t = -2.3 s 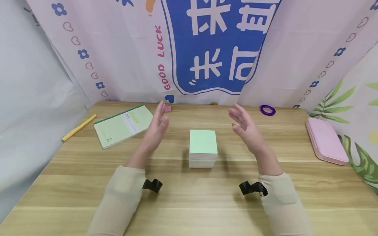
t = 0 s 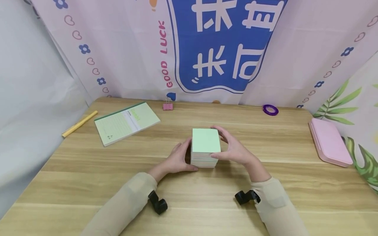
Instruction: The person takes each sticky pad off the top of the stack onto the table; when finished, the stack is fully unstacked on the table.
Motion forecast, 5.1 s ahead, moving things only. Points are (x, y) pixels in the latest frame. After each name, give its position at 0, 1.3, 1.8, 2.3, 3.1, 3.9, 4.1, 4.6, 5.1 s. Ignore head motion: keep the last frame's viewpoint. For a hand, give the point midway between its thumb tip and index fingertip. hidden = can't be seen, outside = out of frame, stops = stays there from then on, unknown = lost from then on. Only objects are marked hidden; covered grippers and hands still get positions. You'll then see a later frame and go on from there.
green sticky note pad: (206, 140) (206, 139) (214, 128) (231, 116) (233, 123) (230, 126) stops
right hand: (207, 140) (207, 139) (215, 129) (232, 118) (234, 124) (228, 127) (228, 126) (228, 124) (221, 119)

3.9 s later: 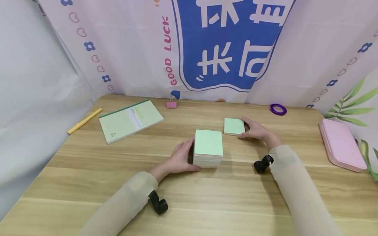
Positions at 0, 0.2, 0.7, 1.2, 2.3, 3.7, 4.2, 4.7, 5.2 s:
green sticky note pad: (209, 142) (209, 142) (209, 142) (209, 142) (209, 143) (211, 142) (225, 133) (255, 120) (264, 119)
right hand: (233, 126) (233, 126) (233, 124) (226, 118) (212, 142) (208, 142) (223, 134) (254, 122) (263, 119)

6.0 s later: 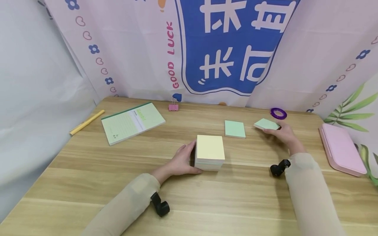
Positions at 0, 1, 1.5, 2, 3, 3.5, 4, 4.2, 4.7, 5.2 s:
right hand: (264, 125) (261, 129) (260, 128) (259, 119) (214, 138) (208, 146) (210, 147) (212, 146) (214, 149) (216, 148)

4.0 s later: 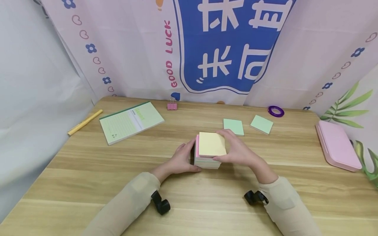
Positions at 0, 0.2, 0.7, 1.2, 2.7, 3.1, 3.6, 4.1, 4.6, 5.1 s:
yellow sticky note pad: (212, 144) (214, 144) (215, 146) (217, 145) (218, 145) (223, 140) (251, 126) (286, 118) (290, 124) (289, 131)
right hand: (209, 145) (211, 145) (214, 147) (215, 146) (217, 147) (222, 143) (250, 130) (281, 123) (287, 131) (286, 136)

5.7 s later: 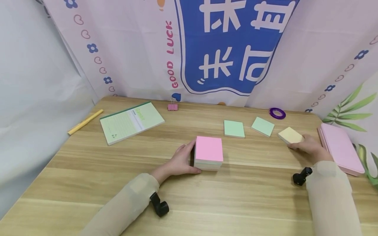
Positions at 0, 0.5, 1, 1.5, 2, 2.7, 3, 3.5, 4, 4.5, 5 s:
pink sticky note pad: (209, 149) (209, 149) (209, 149) (209, 149) (209, 149) (212, 148) (215, 149) (220, 148) (230, 127) (216, 113) (204, 123)
right hand: (288, 141) (280, 118) (238, 131) (210, 148) (209, 148) (211, 148) (215, 151) (220, 149) (229, 131) (215, 118) (203, 127)

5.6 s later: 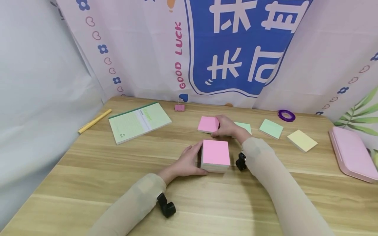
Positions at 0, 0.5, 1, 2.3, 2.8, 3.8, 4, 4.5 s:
pink sticky note pad: (216, 152) (216, 152) (216, 152) (218, 152) (219, 152) (232, 151) (244, 149) (254, 151)
right hand: (207, 129) (207, 121) (208, 127) (214, 151) (215, 151) (230, 152) (240, 151) (250, 153)

